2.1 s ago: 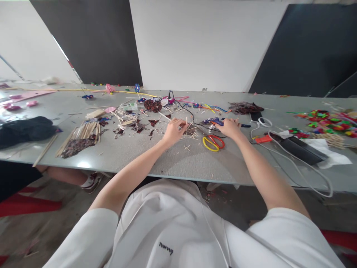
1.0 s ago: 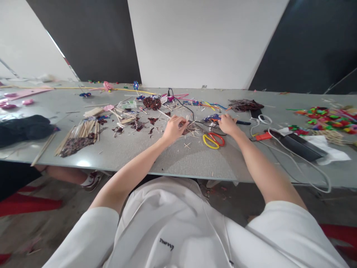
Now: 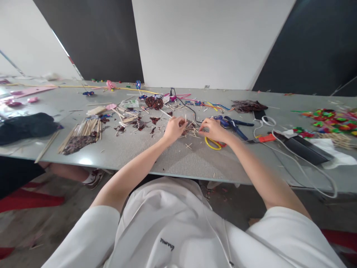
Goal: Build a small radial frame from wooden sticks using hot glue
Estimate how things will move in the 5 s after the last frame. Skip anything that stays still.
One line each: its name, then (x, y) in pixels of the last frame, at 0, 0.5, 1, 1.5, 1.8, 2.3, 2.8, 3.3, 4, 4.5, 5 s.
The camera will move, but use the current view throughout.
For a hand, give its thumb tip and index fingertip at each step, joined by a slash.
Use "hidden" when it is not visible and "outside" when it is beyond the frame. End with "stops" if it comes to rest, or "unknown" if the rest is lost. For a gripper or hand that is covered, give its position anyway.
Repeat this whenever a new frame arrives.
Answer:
radial wooden stick frame: (186, 121) (183, 121) (185, 123) (188, 126) (191, 128) stops
short wooden stick: (189, 145) (188, 145) (193, 127) (193, 127) (192, 129) hidden hidden hidden hidden hidden hidden
left hand: (187, 123)/(186, 125) (183, 122)/(182, 124) (186, 124)/(185, 127) (189, 128)/(189, 129) (191, 129)/(191, 132) stops
right hand: (198, 132)/(200, 133) (189, 146)/(190, 147) (196, 129)/(192, 129) (195, 127)/(193, 129) (193, 130)/(192, 132) (193, 131)/(193, 133) (192, 131)/(192, 132) stops

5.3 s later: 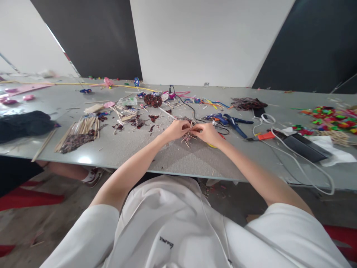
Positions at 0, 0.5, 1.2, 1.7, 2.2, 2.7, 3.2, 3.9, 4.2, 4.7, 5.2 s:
right hand: (191, 132)/(189, 132) (192, 133)/(189, 133) (191, 131)/(191, 133) (192, 131)/(191, 132) (192, 131)/(191, 132) (192, 131)/(191, 132) (193, 132)/(191, 132) (191, 132)/(190, 132) (192, 131)/(190, 132) (197, 139)/(202, 140) (198, 136)/(201, 137)

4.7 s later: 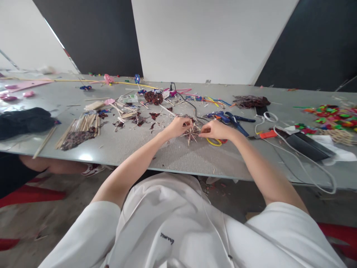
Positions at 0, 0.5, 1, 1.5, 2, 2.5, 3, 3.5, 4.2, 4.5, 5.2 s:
blue hot glue gun: (224, 117) (224, 117) (224, 117) (224, 117) (224, 117) (224, 117) (224, 117) (223, 115) (221, 113) (221, 110) (210, 118)
right hand: (199, 137)/(203, 138) (200, 134)/(202, 135) (200, 132)/(202, 133) (200, 131)/(202, 133) (199, 131)/(201, 132) (199, 131)/(200, 132) (215, 114)/(217, 119) (220, 115)/(222, 115) (218, 118)/(225, 114) (216, 117)/(222, 117) (201, 129)/(210, 127)

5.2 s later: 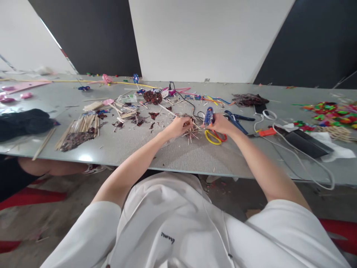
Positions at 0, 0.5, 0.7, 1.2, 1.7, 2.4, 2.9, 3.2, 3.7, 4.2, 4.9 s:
blue hot glue gun: (209, 117) (204, 123) (203, 124) (203, 125) (203, 124) (203, 124) (204, 123) (205, 121) (210, 113) (207, 116) (212, 110)
right hand: (201, 128)/(209, 126) (200, 133)/(204, 131) (200, 134)/(204, 131) (200, 134)/(205, 131) (201, 133)/(206, 130) (201, 133)/(206, 130) (201, 132)/(208, 129) (203, 131)/(209, 128) (206, 125)/(211, 119) (205, 125)/(208, 117) (207, 118)/(212, 114)

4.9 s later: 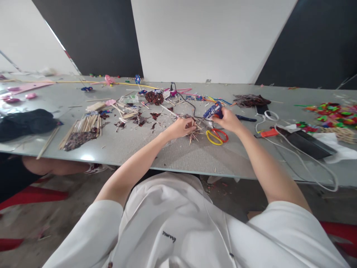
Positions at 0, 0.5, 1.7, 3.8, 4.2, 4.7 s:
blue hot glue gun: (214, 111) (213, 110) hidden (205, 116) stops
radial wooden stick frame: (194, 128) (196, 132) (196, 132) hidden (185, 122) (185, 123)
left hand: (195, 128)/(195, 128) (196, 120)/(196, 121) (174, 110)/(176, 111) unknown

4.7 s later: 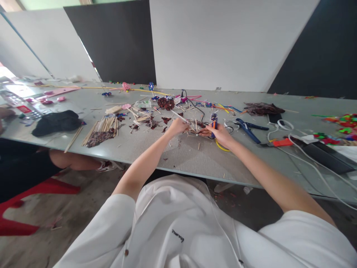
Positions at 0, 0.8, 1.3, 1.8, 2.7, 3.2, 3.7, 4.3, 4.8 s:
blue hot glue gun: (214, 123) (214, 123) (214, 124) (219, 118) (221, 118) (221, 118) (222, 118) (222, 119) (219, 120)
radial wooden stick frame: (195, 128) (198, 128) (201, 130) (202, 128) (204, 131) (204, 131) (203, 132) (201, 129) (200, 129)
left hand: (189, 126)/(186, 130) (196, 116)/(190, 124) (189, 105)/(184, 116) (203, 121)/(197, 129) (169, 107)/(173, 110) (188, 121)/(189, 122) (201, 132)/(195, 121) (201, 133)/(200, 121) (197, 131)/(199, 126)
right hand: (203, 126)/(207, 129) (203, 128)/(206, 131) (203, 129)/(205, 132) (205, 126)/(212, 130) stops

